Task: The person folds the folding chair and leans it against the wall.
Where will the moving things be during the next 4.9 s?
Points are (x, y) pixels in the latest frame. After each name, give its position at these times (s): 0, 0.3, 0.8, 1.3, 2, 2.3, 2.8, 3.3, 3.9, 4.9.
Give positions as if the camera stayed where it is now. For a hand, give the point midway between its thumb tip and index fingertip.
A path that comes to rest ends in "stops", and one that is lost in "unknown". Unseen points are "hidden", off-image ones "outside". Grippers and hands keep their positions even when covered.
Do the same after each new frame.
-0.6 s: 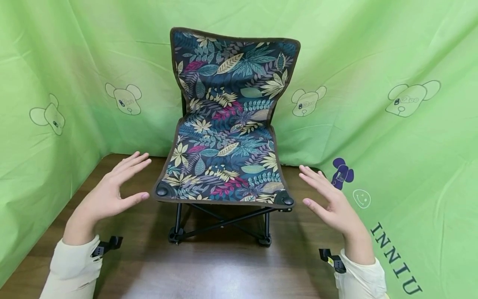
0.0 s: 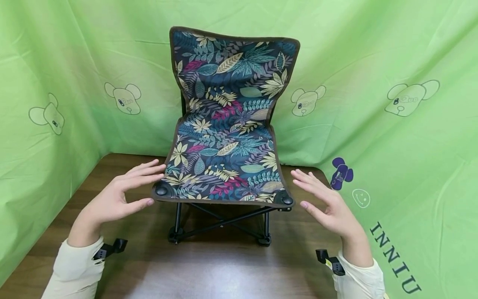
left hand: (170, 190) (171, 193) (173, 196) (173, 197) (178, 191) (180, 190) (182, 188) (186, 185) (189, 180) (183, 170)
right hand: (309, 192) (304, 198) (299, 204) (297, 203) (298, 198) (297, 196) (297, 194) (297, 190) (293, 188) (275, 183)

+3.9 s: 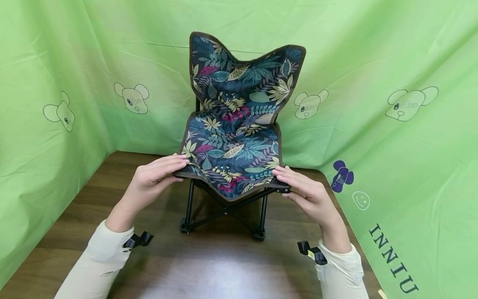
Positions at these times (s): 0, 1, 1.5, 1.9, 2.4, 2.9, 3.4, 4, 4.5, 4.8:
leaf-patterned folding chair: (235, 135) (227, 132) (228, 128) (229, 127) (229, 126) (231, 124) (233, 122) (236, 120) stops
left hand: (196, 173) (192, 162) (196, 156) (199, 151) (202, 148) (207, 145) (213, 139) (220, 135) (221, 132) (225, 131)
right hand: (292, 186) (275, 180) (273, 173) (271, 166) (269, 164) (268, 160) (266, 153) (266, 148) (262, 144) (261, 142)

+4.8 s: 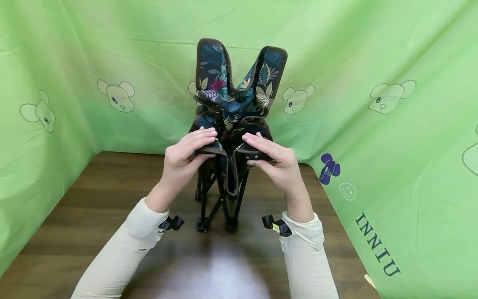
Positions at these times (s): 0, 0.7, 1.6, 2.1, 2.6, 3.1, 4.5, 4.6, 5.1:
left hand: (227, 147) (229, 144) (230, 141) (230, 143) (228, 142) (228, 142) (194, 156) (194, 159) (202, 175)
right hand: (261, 153) (256, 150) (251, 148) (255, 151) (255, 150) (255, 150) (296, 154) (294, 155) (279, 169)

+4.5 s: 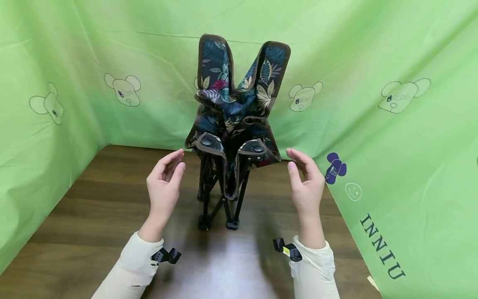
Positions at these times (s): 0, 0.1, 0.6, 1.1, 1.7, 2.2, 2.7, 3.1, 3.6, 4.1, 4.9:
left hand: (196, 158) (196, 161) (204, 177) (213, 187) (219, 195) stops
right hand: (303, 157) (301, 158) (285, 171) (272, 179) (260, 188) (254, 194) stops

